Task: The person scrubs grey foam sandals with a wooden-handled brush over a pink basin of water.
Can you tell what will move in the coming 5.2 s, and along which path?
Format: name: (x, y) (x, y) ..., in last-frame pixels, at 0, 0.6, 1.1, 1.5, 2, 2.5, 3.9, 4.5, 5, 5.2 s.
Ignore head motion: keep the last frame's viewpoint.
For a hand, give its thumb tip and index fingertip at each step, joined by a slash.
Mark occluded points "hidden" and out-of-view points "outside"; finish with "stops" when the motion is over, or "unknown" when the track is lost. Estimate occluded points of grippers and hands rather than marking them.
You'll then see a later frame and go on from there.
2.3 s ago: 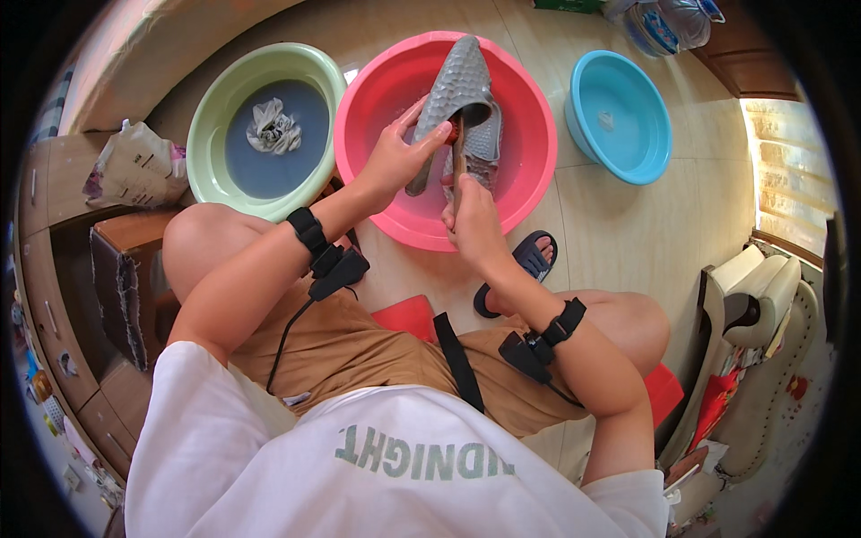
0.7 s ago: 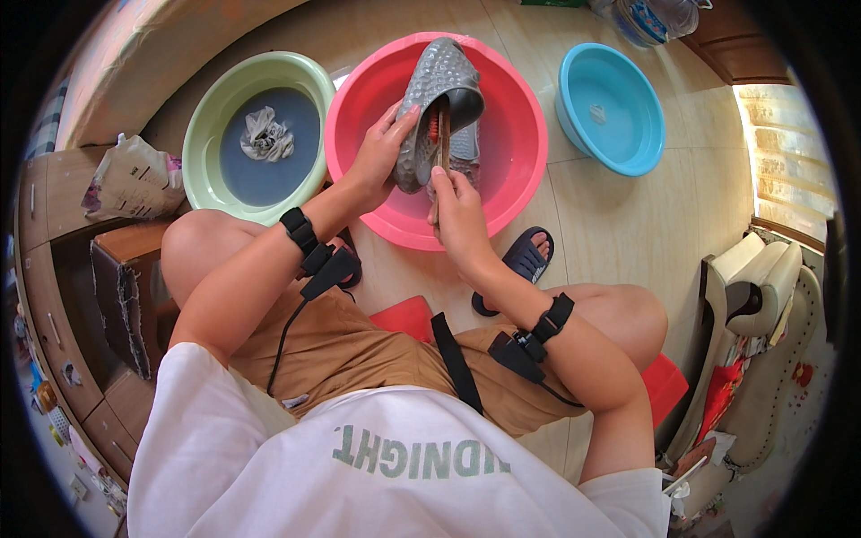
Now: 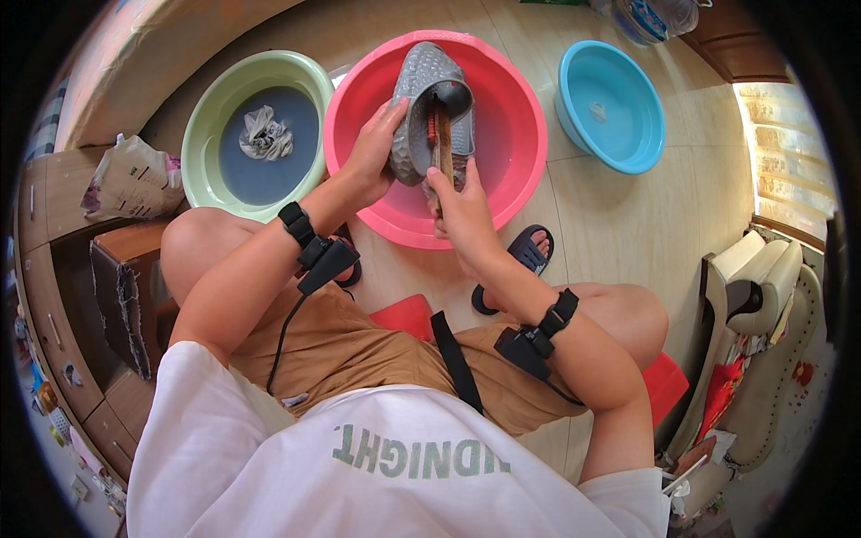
grey foam sandal: (425, 108) (410, 121) (407, 116) (407, 115) (408, 114) (411, 114) (410, 92) (410, 91) (407, 99) (407, 99)
wooden-handled brush with red bristles: (441, 151) (437, 150) (437, 148) (437, 148) (438, 141) (437, 138) (457, 138) stops
left hand: (406, 99)/(422, 98) (394, 100)/(422, 109) (391, 98)/(419, 107) (390, 95)/(418, 104) (391, 93)/(420, 103) (392, 93)/(422, 103) (390, 68)/(427, 73) (387, 72)/(421, 70) (380, 76)/(423, 84) (381, 79)/(422, 85)
right hand: (432, 170)/(450, 171) (436, 170)/(439, 186) (432, 185)/(439, 194) (433, 183)/(439, 191) (437, 180)/(443, 187) (439, 181)/(446, 188) (463, 188)/(460, 185) (457, 183)/(457, 189) (445, 176)/(448, 183) (440, 176)/(444, 185)

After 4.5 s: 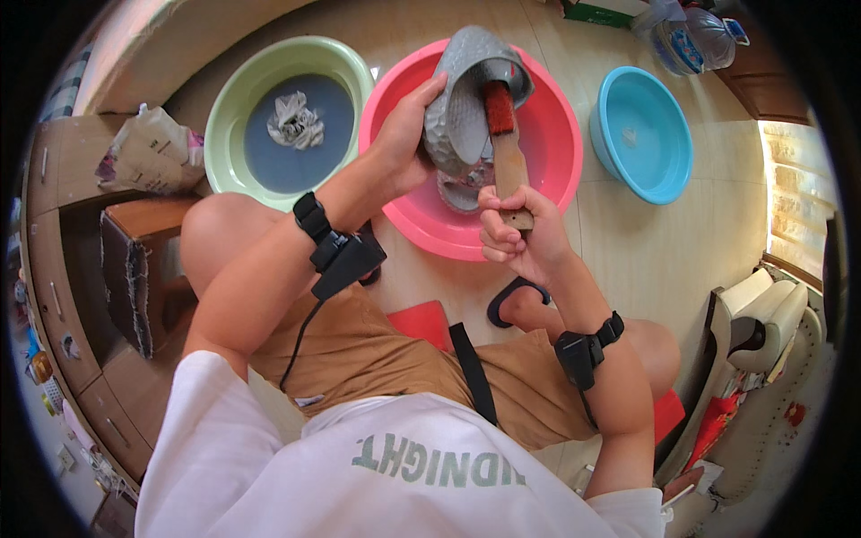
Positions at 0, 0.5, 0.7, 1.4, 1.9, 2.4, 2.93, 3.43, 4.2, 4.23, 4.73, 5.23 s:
grey foam sandal: (465, 100) (461, 108) (460, 107) (474, 110) (494, 125) (486, 105) (466, 116) (485, 143) stops
wooden-handled brush with red bristles: (507, 153) (507, 153) (504, 156) (498, 135) (526, 131) (496, 152) (522, 155) (614, 134) (604, 131) (603, 131) (596, 129) (587, 129)
left hand: (446, 77)/(478, 80) (437, 80)/(477, 94) (437, 83)/(476, 95) (455, 95)/(473, 96) (477, 116)/(490, 116) (471, 124)/(474, 96) (453, 120)/(449, 103) (467, 137)/(471, 130) (470, 141)/(473, 129) stops
right hand: (505, 202)/(505, 208) (495, 193)/(497, 200) (489, 193)/(492, 202) (508, 157)/(492, 197) (528, 139)/(515, 173) (490, 205)/(494, 219) (550, 184)/(571, 200) (628, 164)/(644, 170) (618, 157)/(636, 145) (617, 157)/(635, 144) (612, 154)/(629, 144) (602, 156)/(619, 144)

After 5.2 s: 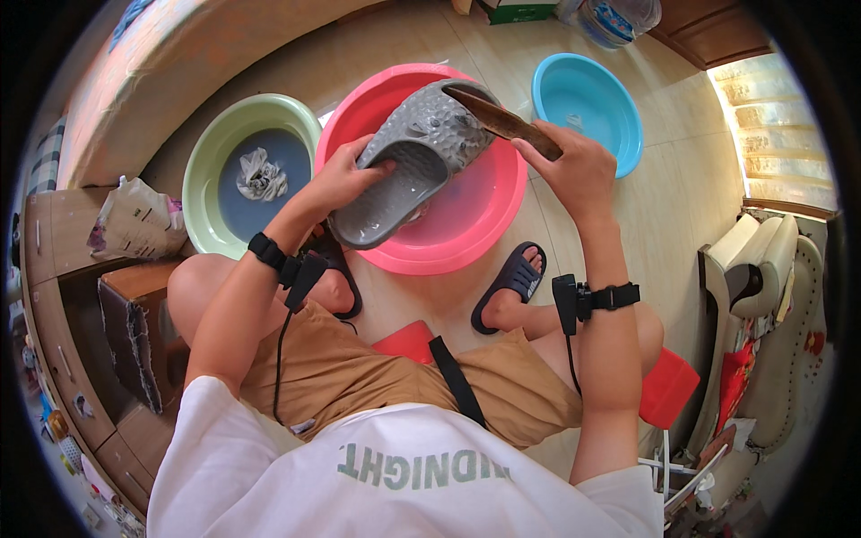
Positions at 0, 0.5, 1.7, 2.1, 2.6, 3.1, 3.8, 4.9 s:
wooden-handled brush with red bristles: (502, 122) (515, 123) (516, 125) (510, 123) (504, 109) (486, 117) stops
left hand: (395, 167)/(400, 148) (392, 160)/(397, 141) (391, 161)/(394, 142) (389, 162)/(391, 145) (391, 169)/(393, 143) (387, 177)/(389, 149) (382, 179)/(389, 150) (381, 175)/(385, 142)
right hand: (520, 143)/(537, 127) (535, 143)/(553, 128) (530, 145)/(549, 134) (525, 142)/(547, 135) (515, 126)/(525, 144) (492, 133)/(507, 156) (488, 134)/(509, 152) (493, 127)/(504, 156)

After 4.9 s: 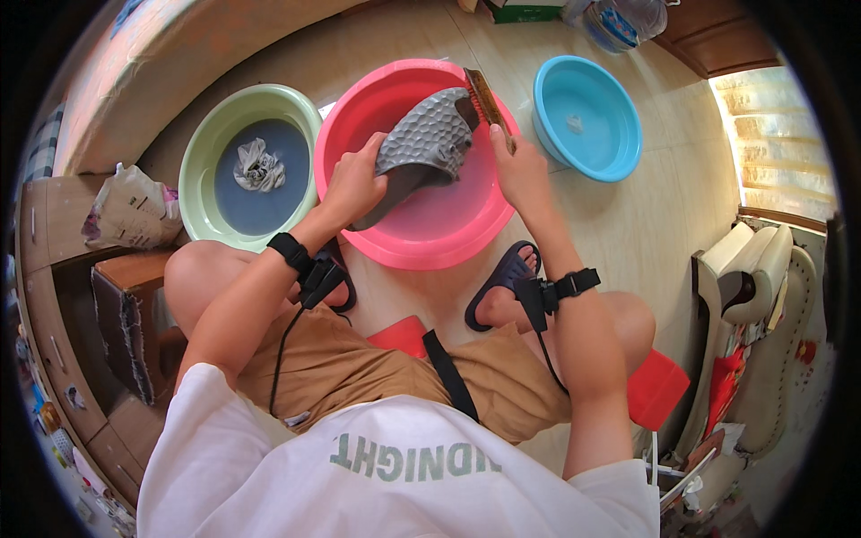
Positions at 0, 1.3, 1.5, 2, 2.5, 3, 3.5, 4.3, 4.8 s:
grey foam sandal: (417, 153) (426, 148) (426, 151) (405, 129) (428, 164) (417, 149) (417, 154) (430, 169) (431, 178)
wooden-handled brush with red bristles: (491, 110) (509, 100) (509, 94) (493, 109) (508, 102) (495, 105) (495, 111) (513, 102) (514, 107)
left hand: (382, 169)/(389, 136) (395, 163)/(398, 132) (403, 160)/(402, 137) (389, 130)/(395, 124) (410, 156)/(421, 158) (400, 146)/(414, 152) (400, 150)/(417, 159) (409, 166)/(422, 167) (413, 175)/(423, 171)
right hand: (497, 126)/(506, 155) (514, 117)/(523, 146) (517, 114)/(522, 137) (503, 128)/(514, 151) (514, 120)/(527, 145) (500, 126)/(510, 153) (501, 128)/(509, 152) (517, 118)/(524, 147) (520, 120)/(537, 154)

